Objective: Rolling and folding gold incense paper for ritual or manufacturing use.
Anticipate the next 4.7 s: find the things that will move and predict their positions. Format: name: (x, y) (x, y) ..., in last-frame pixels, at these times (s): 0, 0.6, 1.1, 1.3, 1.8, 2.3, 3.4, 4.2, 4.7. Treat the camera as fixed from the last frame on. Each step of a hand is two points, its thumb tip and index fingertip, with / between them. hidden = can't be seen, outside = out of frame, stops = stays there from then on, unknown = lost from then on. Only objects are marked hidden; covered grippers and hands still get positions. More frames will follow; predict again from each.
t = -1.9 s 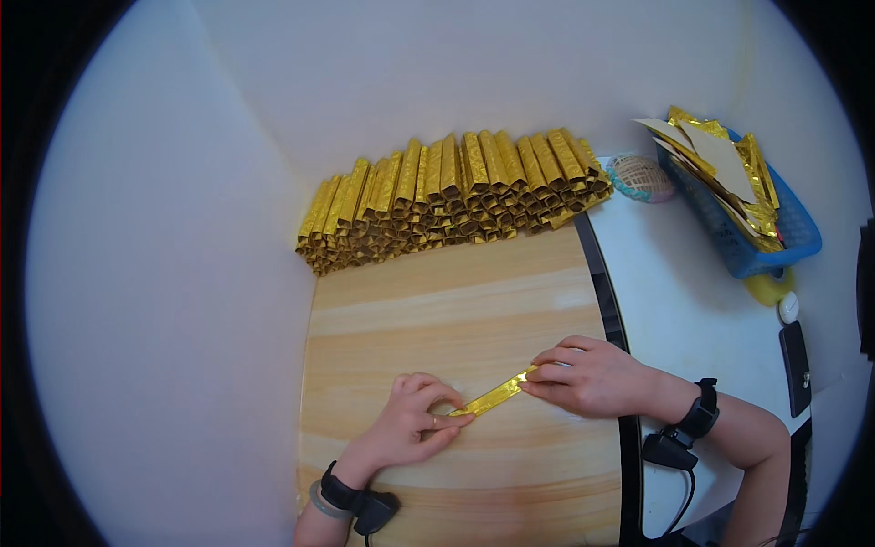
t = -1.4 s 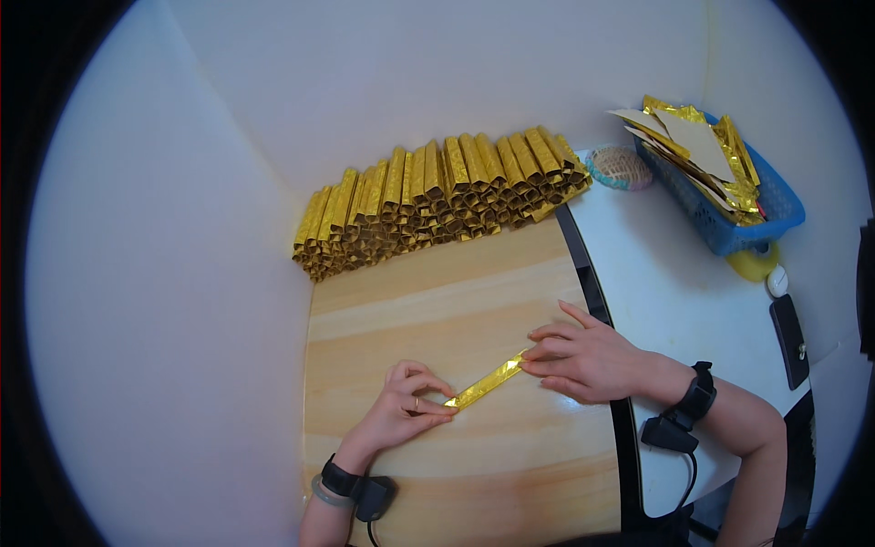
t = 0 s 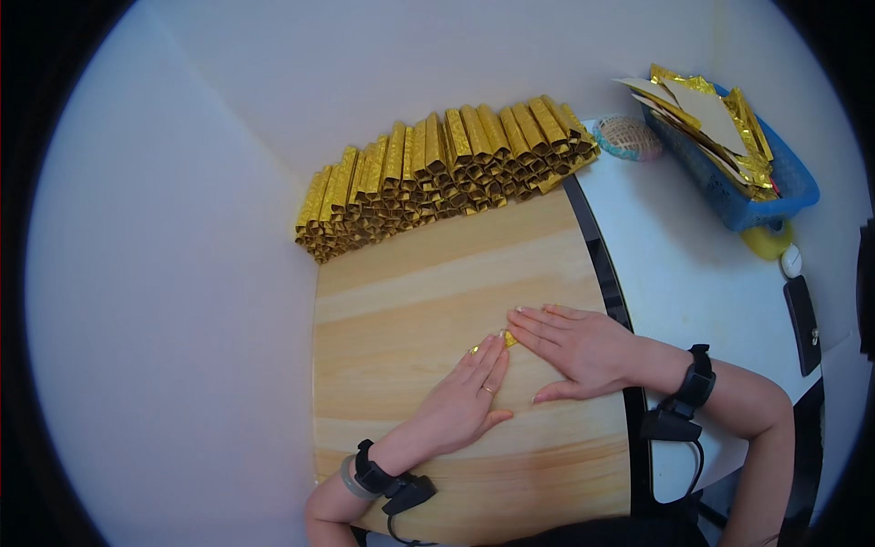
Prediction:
folded gold paper strip: (509, 338) (525, 328) (521, 332) (506, 339) (531, 315) (504, 337) (495, 330) (502, 329) (489, 347)
left hand: (508, 415)/(506, 350) (489, 399)/(495, 353) (485, 402)/(493, 357) (475, 403)/(484, 359) (484, 379)/(485, 350) (491, 367)/(490, 343) (478, 348)/(487, 344) (465, 353)/(495, 337) (500, 369)/(501, 346)

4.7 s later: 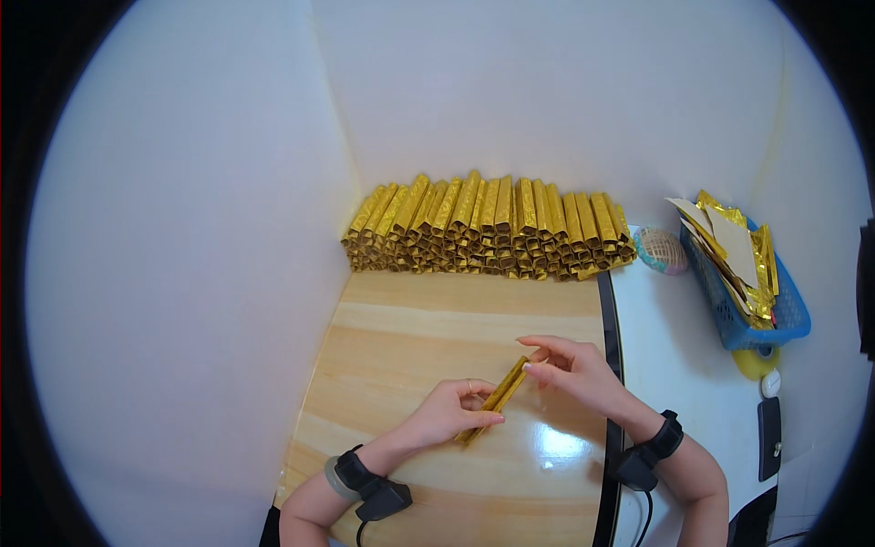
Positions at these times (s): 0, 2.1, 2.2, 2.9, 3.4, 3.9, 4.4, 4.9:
folded gold paper strip: (498, 398) (494, 456) (494, 455) (477, 462) (472, 462) (477, 387) (497, 336) (506, 416)
left hand: (502, 419)/(505, 400) (487, 423)/(486, 416) (487, 422)/(486, 415) (492, 421)/(489, 414) (495, 427)/(488, 418) (452, 359)/(445, 352) (444, 350)/(440, 344) (469, 389)/(475, 381)

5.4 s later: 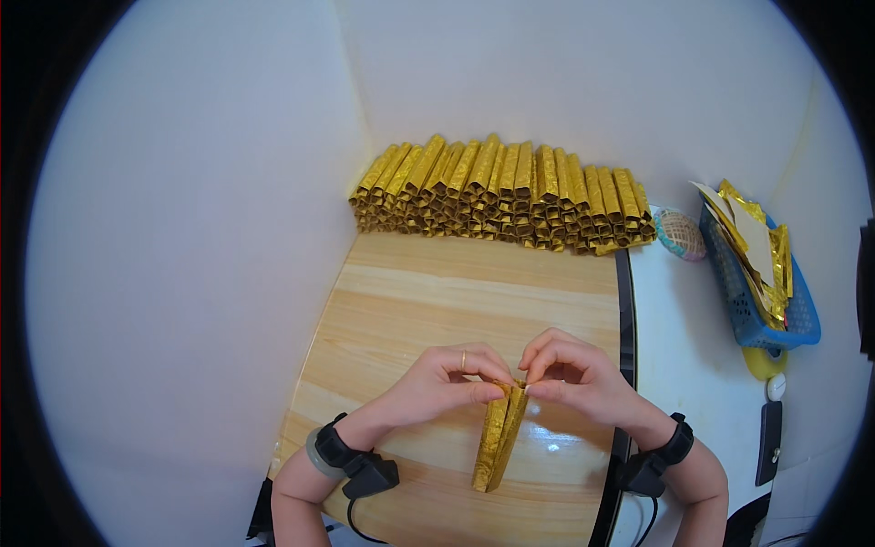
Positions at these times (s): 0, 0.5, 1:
folded gold paper strip: (499, 436) (474, 444) (471, 450)
right hand: (528, 395)/(529, 386) (527, 409)/(524, 403) (530, 421)/(527, 415)

